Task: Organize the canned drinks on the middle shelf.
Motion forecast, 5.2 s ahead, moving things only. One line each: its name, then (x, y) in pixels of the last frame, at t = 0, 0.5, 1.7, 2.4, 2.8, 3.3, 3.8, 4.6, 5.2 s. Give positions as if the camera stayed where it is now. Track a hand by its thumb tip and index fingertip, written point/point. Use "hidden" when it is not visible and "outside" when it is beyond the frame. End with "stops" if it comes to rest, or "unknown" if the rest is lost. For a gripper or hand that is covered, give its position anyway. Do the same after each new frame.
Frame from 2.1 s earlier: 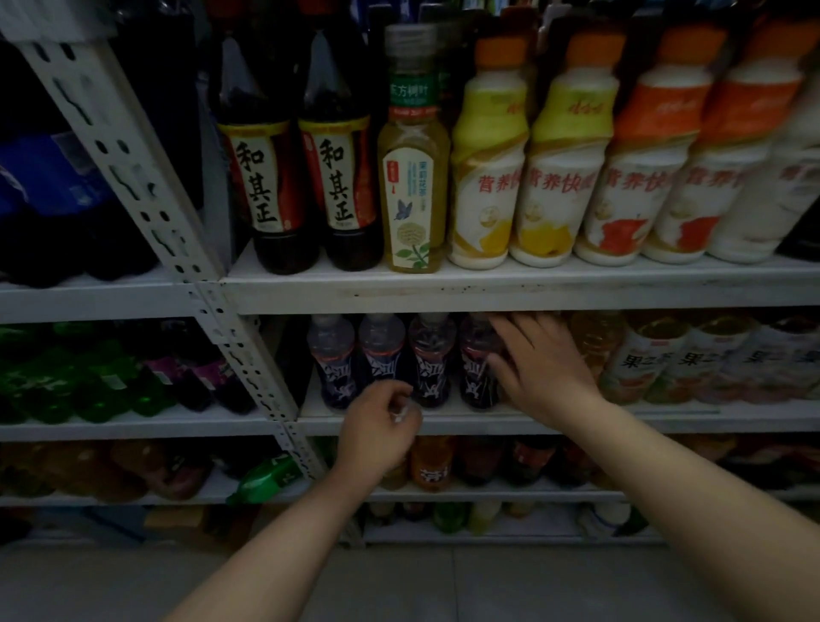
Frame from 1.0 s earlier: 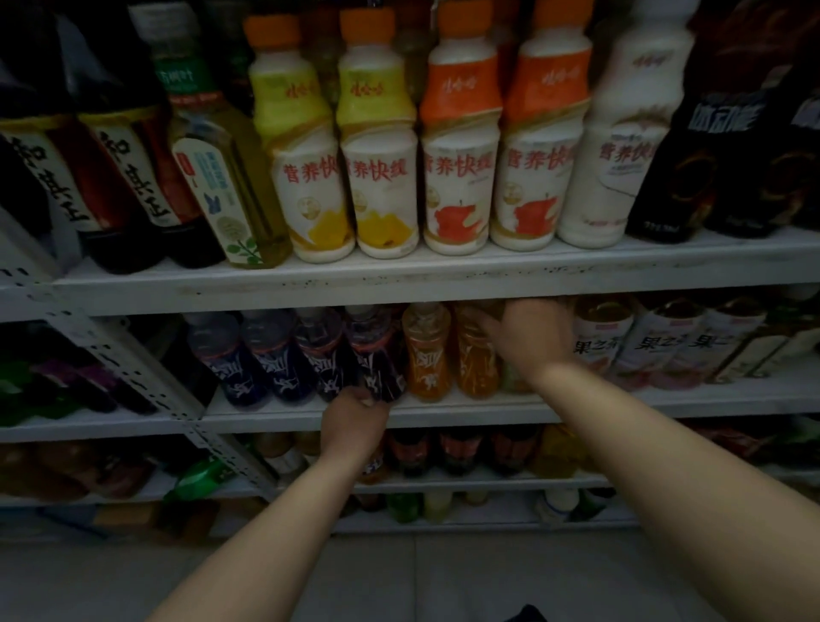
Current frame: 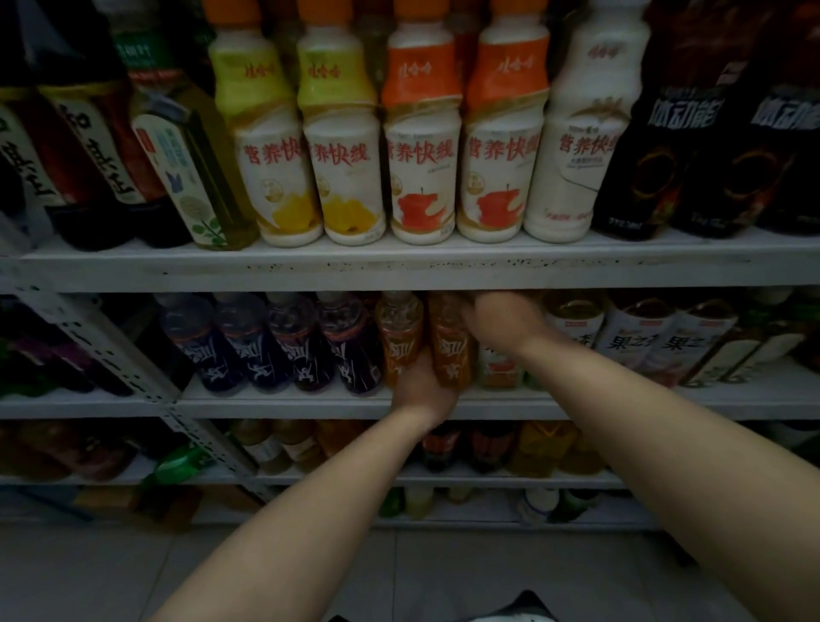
orange sports drink bottle: (450, 341) (453, 343) (487, 354) stops
left hand: (462, 370)/(441, 344) (456, 382)/(445, 366) (790, 330)/(756, 287) (785, 314)/(762, 294) (803, 324)/(780, 293) outside/(794, 286) outside/(807, 288) outside outside
right hand: (447, 295)/(459, 287) (480, 341)/(487, 296) (770, 363)/(771, 323) (781, 362)/(766, 327) outside outside outside/(815, 272) outside outside

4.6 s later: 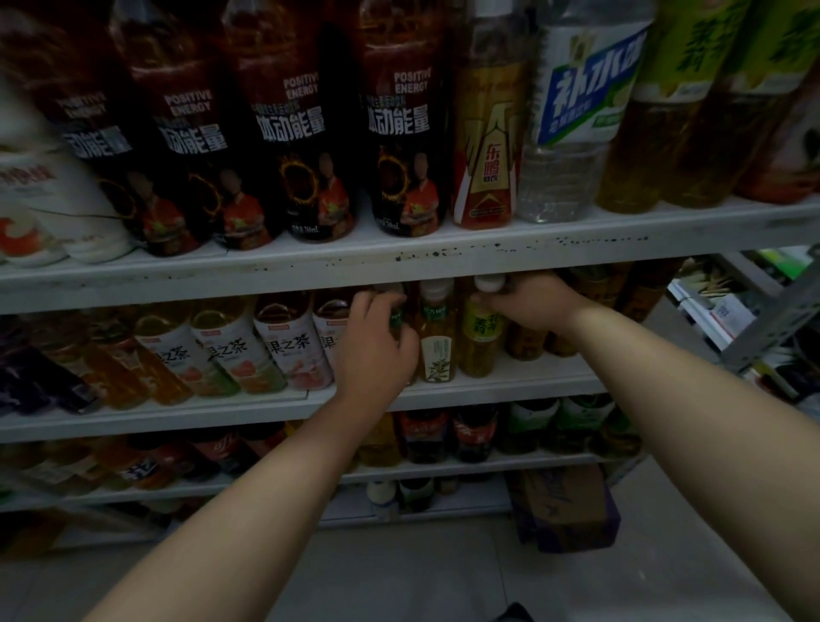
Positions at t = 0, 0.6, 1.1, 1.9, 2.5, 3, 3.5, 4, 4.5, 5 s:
gold drink can: (525, 340) (525, 340) (525, 340) (527, 336) (535, 343) (533, 353) stops
gold drink can: (566, 338) (566, 338) (566, 338) (566, 338) (566, 338) (566, 338) (566, 338) (571, 337) (576, 353) (574, 353)
left hand: (404, 321)/(398, 294) (449, 335)/(451, 308) (499, 367)/(499, 348) (548, 327)/(511, 318) (546, 346)/(512, 327) (541, 373)/(520, 346) (508, 374)/(504, 374) (540, 368)/(521, 369) (557, 354)/(517, 343) (552, 354)/(518, 342)
right hand: (470, 297)/(478, 260) (568, 285)/(564, 282) (530, 295)/(522, 258) (549, 289)/(520, 262) (541, 299)/(529, 264) (552, 304)/(552, 268) (578, 328)/(602, 306) (562, 329)/(570, 299) (572, 345)/(577, 313) (569, 347)/(574, 314)

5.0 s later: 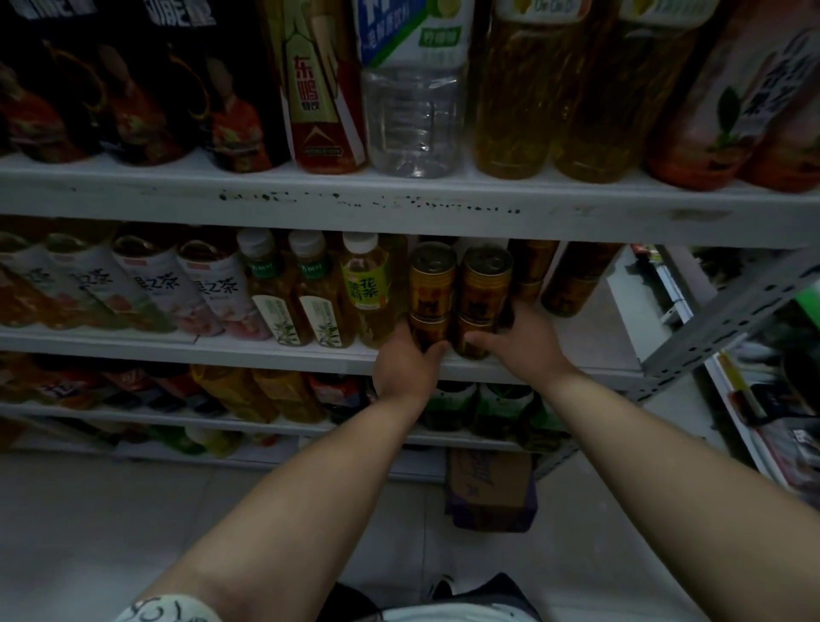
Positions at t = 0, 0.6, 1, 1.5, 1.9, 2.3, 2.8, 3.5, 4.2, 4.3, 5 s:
gold drink can: (533, 260) (533, 260) (533, 263) (539, 270) (544, 281) (547, 273) hidden hidden hidden hidden hidden
gold drink can: (523, 295) (523, 295) (519, 300) (521, 314) (522, 333) stops
left hand: (446, 336)/(418, 318) (436, 339)/(410, 334) (422, 354)/(415, 348) (422, 349)/(417, 338) (480, 347)/(456, 346) (488, 334)/(472, 345) (489, 337)/(473, 355) (495, 328)/(450, 336) (489, 339)/(446, 335) (503, 341)/(452, 338) (488, 341)/(450, 334)
right hand: (461, 330)/(481, 296) (491, 325)/(498, 308) (504, 287)/(530, 257) (506, 296)/(527, 277) (511, 316)/(533, 291) (536, 305)/(538, 297) (454, 283)/(462, 241) (462, 291)/(451, 226) (469, 288)/(459, 231) (472, 282)/(461, 237) (469, 282)/(465, 229)

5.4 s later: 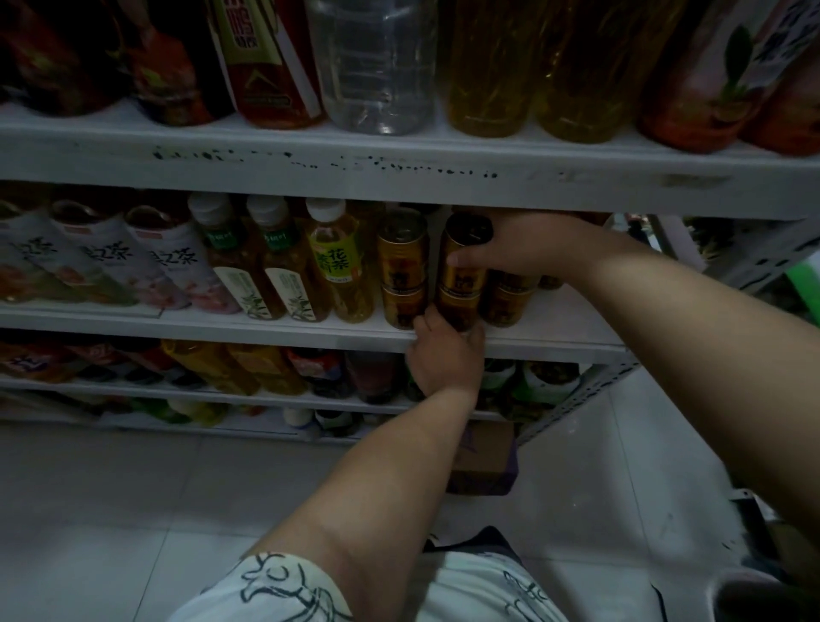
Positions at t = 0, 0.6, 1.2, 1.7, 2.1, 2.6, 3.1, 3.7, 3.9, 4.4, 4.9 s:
gold drink can: (584, 230) (584, 230) (584, 230) (584, 230) (584, 230) (584, 230) (584, 230) (584, 230) (584, 230) (593, 239) (599, 264)
gold drink can: hidden hidden (566, 267) (566, 267) (566, 267) (566, 267) (566, 267) (566, 267) (566, 267) (566, 279) (564, 321)
left hand: (475, 319)/(427, 306) (469, 315)/(425, 306) (462, 330)/(433, 322) (467, 332)/(451, 322) (521, 331)/(494, 302) (528, 338)/(489, 292) (522, 345)/(489, 300) (516, 343)/(485, 299) (505, 340)/(489, 301) (502, 344)/(500, 325) (540, 360)/(532, 336)
right hand: (444, 255)/(446, 193) (442, 255)/(446, 199) (503, 289)/(517, 249) (511, 292)/(511, 248) (512, 291)/(511, 247) (514, 307)/(512, 269) (513, 314)/(512, 273) (550, 285)/(553, 279) (561, 249)/(604, 228) (552, 263)/(570, 238) (552, 308)/(573, 274)

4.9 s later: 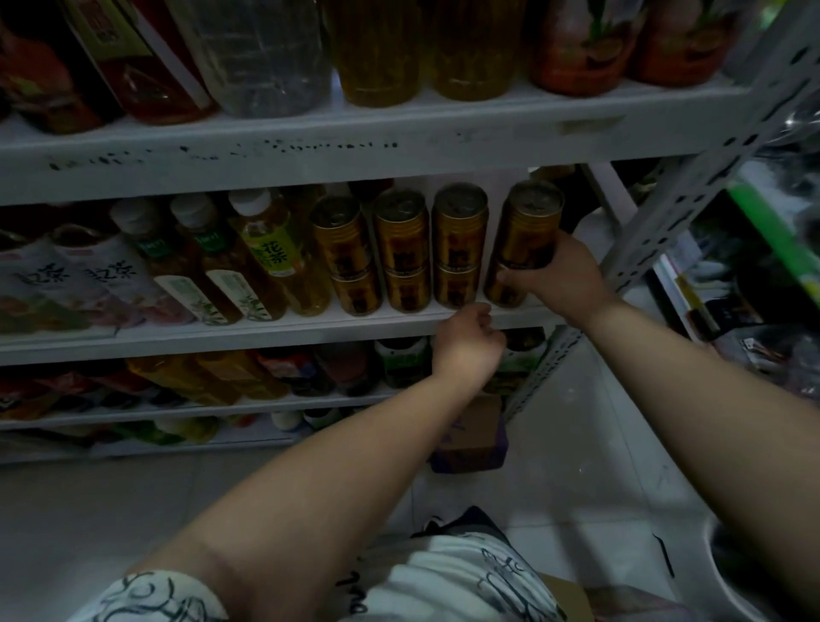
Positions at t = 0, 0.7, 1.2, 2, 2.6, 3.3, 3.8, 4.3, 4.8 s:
large bottle with green cap and green-white label: (520, 357) (520, 357) (520, 357) (520, 357) (520, 357) (500, 361) (511, 366) stops
left hand: (493, 327)/(486, 305) (519, 295)/(497, 296) (505, 286)/(492, 293) (420, 316)/(420, 311) (362, 359)/(352, 370) (386, 373)/(385, 353) (429, 391)/(429, 379) (460, 406)/(454, 398) (470, 396)/(460, 383)
right hand: (495, 274)/(513, 237) (511, 266)/(520, 225) (507, 283)/(517, 234) (497, 276)/(501, 243) (519, 365)/(525, 321) (494, 342)/(526, 322) (499, 355)/(531, 346) (500, 340)/(536, 357) (508, 335)/(536, 352)

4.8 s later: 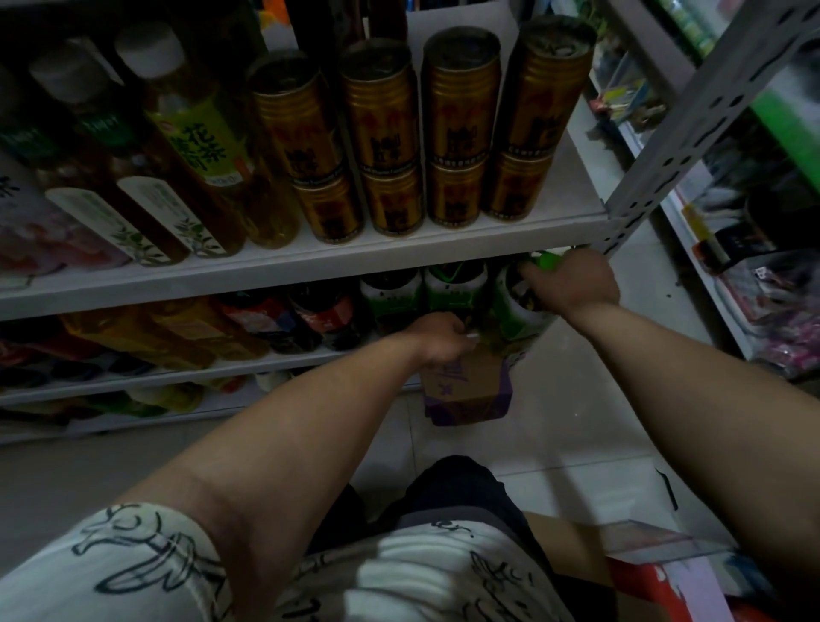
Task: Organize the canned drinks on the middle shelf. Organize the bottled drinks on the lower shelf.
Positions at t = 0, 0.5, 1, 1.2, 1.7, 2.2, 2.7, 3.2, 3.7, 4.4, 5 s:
large cola bottle with red label: (329, 314) (329, 314) (329, 314) (329, 314) (329, 314) (329, 314) (317, 318) (311, 317) stops
left hand: (476, 336)/(463, 324) (543, 348)/(489, 305) (511, 304)/(508, 296) (503, 298)/(502, 261) (499, 302)/(504, 259) (461, 332)/(463, 312) (208, 356)/(214, 358) (177, 331)/(190, 329) (195, 325)/(199, 311) (211, 326)/(208, 287) (174, 348)/(175, 332)
right hand: (519, 260)/(552, 279) (519, 289)/(540, 255) (525, 341)/(535, 334) (508, 338)/(501, 323) (499, 324)/(495, 319) (480, 333)/(474, 334) (274, 307)/(332, 282) (253, 285)/(308, 262) (266, 293)/(309, 269) (279, 302)/(311, 272) (255, 346)/(270, 324)

